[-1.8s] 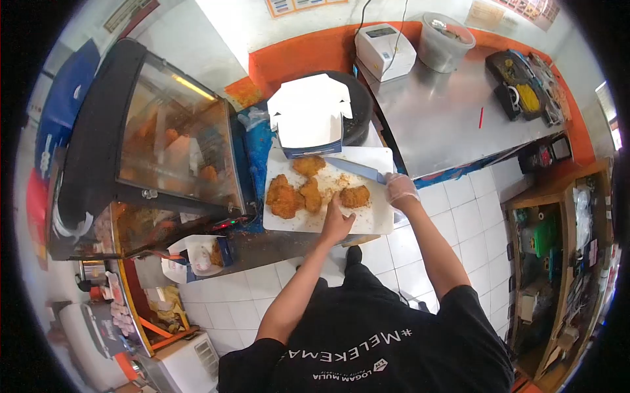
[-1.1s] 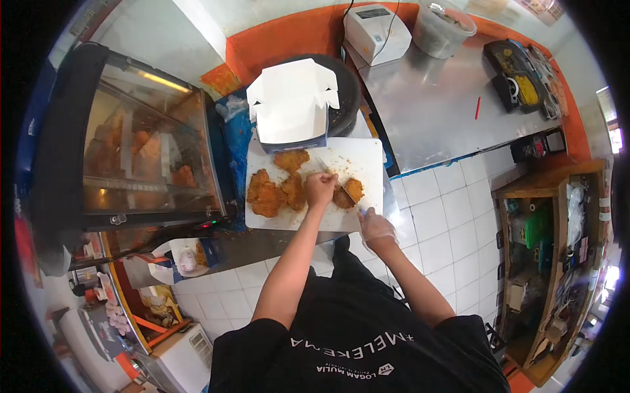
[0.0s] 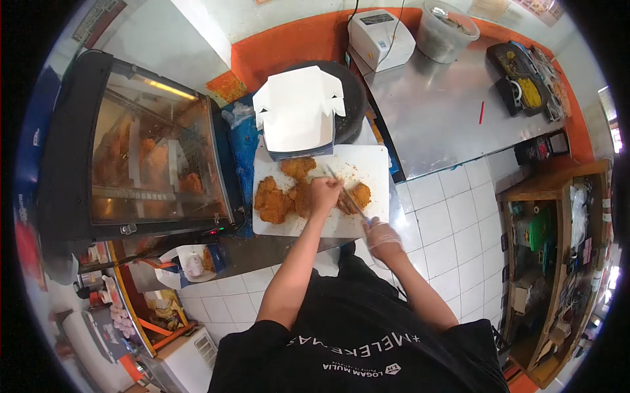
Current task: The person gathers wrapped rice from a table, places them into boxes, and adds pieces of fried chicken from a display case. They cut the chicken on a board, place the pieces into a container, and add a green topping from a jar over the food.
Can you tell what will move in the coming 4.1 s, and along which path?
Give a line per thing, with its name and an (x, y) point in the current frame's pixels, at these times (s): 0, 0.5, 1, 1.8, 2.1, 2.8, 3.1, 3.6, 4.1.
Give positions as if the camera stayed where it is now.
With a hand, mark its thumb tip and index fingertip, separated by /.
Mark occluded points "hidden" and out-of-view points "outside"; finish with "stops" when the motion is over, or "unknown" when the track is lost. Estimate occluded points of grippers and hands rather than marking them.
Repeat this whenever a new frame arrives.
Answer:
blue-handled kitchen knife: (350, 198) (361, 190) (365, 182) (359, 168) stops
rounded fried chicken piece: (354, 197) (354, 197) (354, 197) (353, 201) (191, 291) (177, 272) (177, 272) (177, 272) hidden
elongated fried chicken piece: (301, 197) (301, 197) (301, 197) (301, 197) (301, 197) (301, 197) (300, 194) (364, 193) (365, 185)
left hand: (343, 182)/(340, 185) (352, 173)/(347, 177) (350, 168)/(347, 176) (244, 295)/(247, 291) (206, 312)/(203, 306) (210, 321)/(213, 316) (230, 299)/(232, 294) (335, 239)/(331, 229) (344, 217)/(338, 206)
right hand: (365, 223)/(373, 227) (373, 212)/(383, 216) (381, 195)/(391, 197) (330, 209)/(334, 196) (179, 305)/(165, 296) (250, 252)/(247, 244) (294, 205)/(304, 188) (375, 194)/(384, 173) (374, 192)/(377, 182)

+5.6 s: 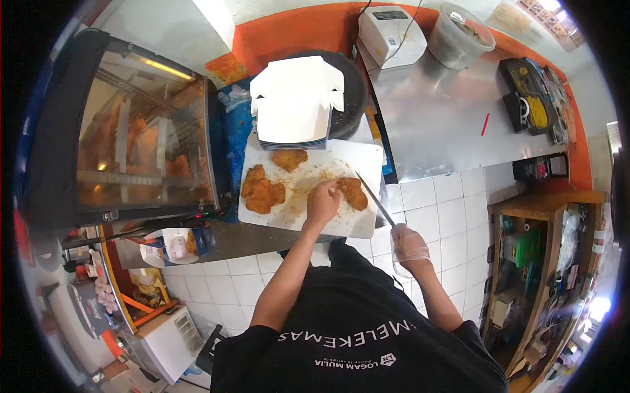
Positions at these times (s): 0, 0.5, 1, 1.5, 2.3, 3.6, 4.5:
blue-handled kitchen knife: (380, 206) (359, 196) (354, 190) (353, 190) (387, 211) (384, 203) (372, 202)
left hand: (339, 191)/(336, 184) (342, 168)/(337, 172) (343, 166)/(338, 168) (342, 165)/(337, 168) (345, 199)/(364, 183) (360, 182)/(366, 175) (357, 200)/(359, 184)
right hand: (395, 230)/(398, 233) (370, 221)/(376, 225) (367, 213)/(375, 215) (364, 211)/(372, 213) (391, 238)/(395, 243) (386, 229)/(388, 235) (375, 229)/(381, 232)

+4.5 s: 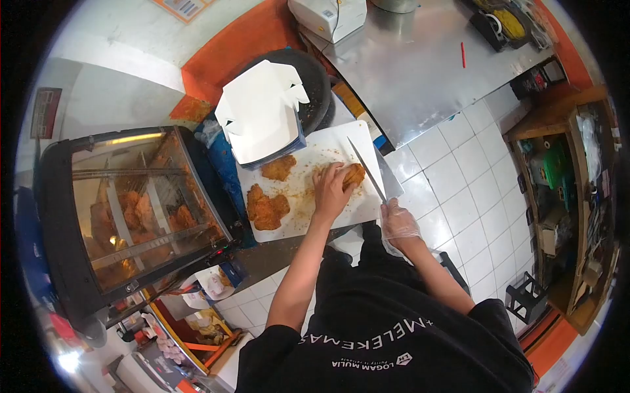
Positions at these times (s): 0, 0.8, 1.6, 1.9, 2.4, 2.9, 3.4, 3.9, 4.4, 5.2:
blue-handled kitchen knife: (372, 180) (359, 169) (346, 175) (346, 175) (342, 180) (336, 182) (332, 186) (331, 155) (342, 148) (342, 148)
left hand: (355, 184)/(350, 168) (353, 188)/(346, 174) (343, 195)/(334, 181) (340, 200)/(326, 182) (328, 189)/(317, 181) (318, 166)/(313, 170) (308, 179)/(309, 179) (327, 309)/(324, 302) (315, 235)/(270, 213) (244, 246)/(213, 236)
right hand: (383, 207)/(392, 208) (374, 192)/(384, 192) (363, 196)/(373, 197) (360, 195)/(371, 196) (356, 201)/(366, 200) (349, 200)/(360, 198) (352, 203)/(359, 198) (358, 149)/(353, 140) (286, 195)/(301, 170) (261, 262)/(239, 246)

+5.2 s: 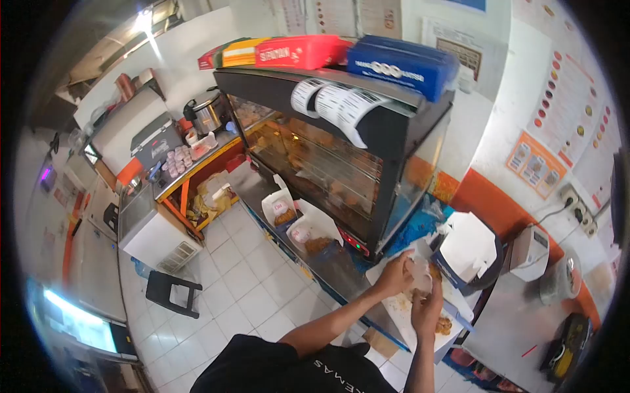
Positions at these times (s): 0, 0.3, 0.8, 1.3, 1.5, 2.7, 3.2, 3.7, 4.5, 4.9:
brown paper food container: hidden hidden hidden hidden (133, 85) (137, 83) (132, 66) (162, 128) (202, 217) (272, 265)
left hand: (411, 276)/(413, 251) (329, 305)/(333, 292) (232, 300)/(237, 300) (187, 245)/(192, 244) (201, 262)/(203, 258) (150, 150)/(149, 150) (151, 142)/(150, 140) (160, 151)/(162, 146) (191, 218)/(206, 203) (252, 265)/(274, 248)
right hand: (416, 294)/(428, 276) (415, 254)/(425, 234) (275, 240)/(277, 239) (242, 260)/(249, 261) (231, 229)/(236, 231) (133, 78)/(133, 77) (135, 61)/(136, 59) (166, 123)/(167, 123) (158, 235)/(163, 242) (197, 289)/(203, 297)

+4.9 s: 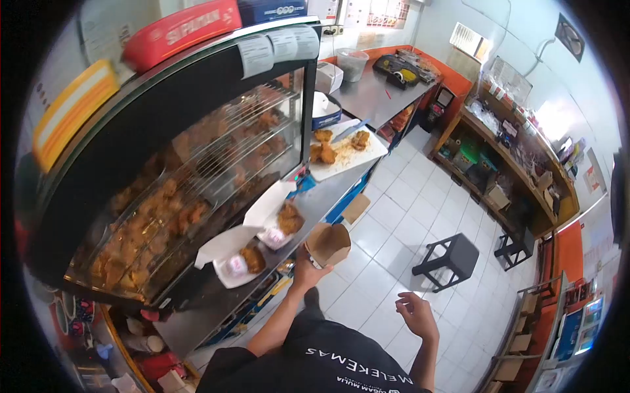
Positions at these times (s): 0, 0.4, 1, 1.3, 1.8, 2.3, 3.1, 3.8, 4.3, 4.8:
elongated fried chicken piece: (360, 140) (360, 140) (360, 140) (360, 140) (360, 140) (360, 140) (359, 140) (353, 146) (352, 132) (326, 158)
brown paper food container: (328, 245) (326, 191) (311, 192) stops
left hand: (331, 268)/(310, 240) (335, 202)/(312, 181) (353, 199)/(331, 197) (353, 132)/(343, 127) (358, 94)/(357, 90) (380, 99)/(378, 97) (400, 132)/(390, 125) (389, 174)/(373, 175) (385, 198)/(370, 205) (382, 211)/(366, 218)
right hand: (397, 305)/(400, 297) (394, 174)/(392, 171) (278, 132)/(279, 137) (316, 100)/(309, 105) (365, 90)/(359, 92) (368, 88)/(353, 95) (364, 124)/(359, 119) (356, 145)/(351, 140) (349, 122)/(349, 124) (324, 159)/(322, 155)

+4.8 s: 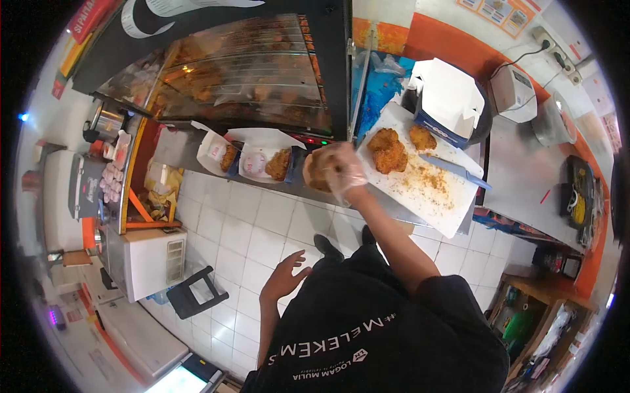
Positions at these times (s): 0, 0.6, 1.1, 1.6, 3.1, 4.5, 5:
left hand: (311, 270)/(303, 252) (305, 271)/(299, 256) (400, 173)/(387, 121) (418, 112)/(410, 80) (173, 242)/(173, 237) (186, 224)/(192, 219) (312, 206)/(313, 182)
right hand: (326, 165)/(326, 160) (429, 160)/(428, 156) (395, 125)/(403, 109) (461, 205)/(475, 174) (148, 182)/(151, 175) (199, 287)/(209, 287) (226, 322)/(232, 323)

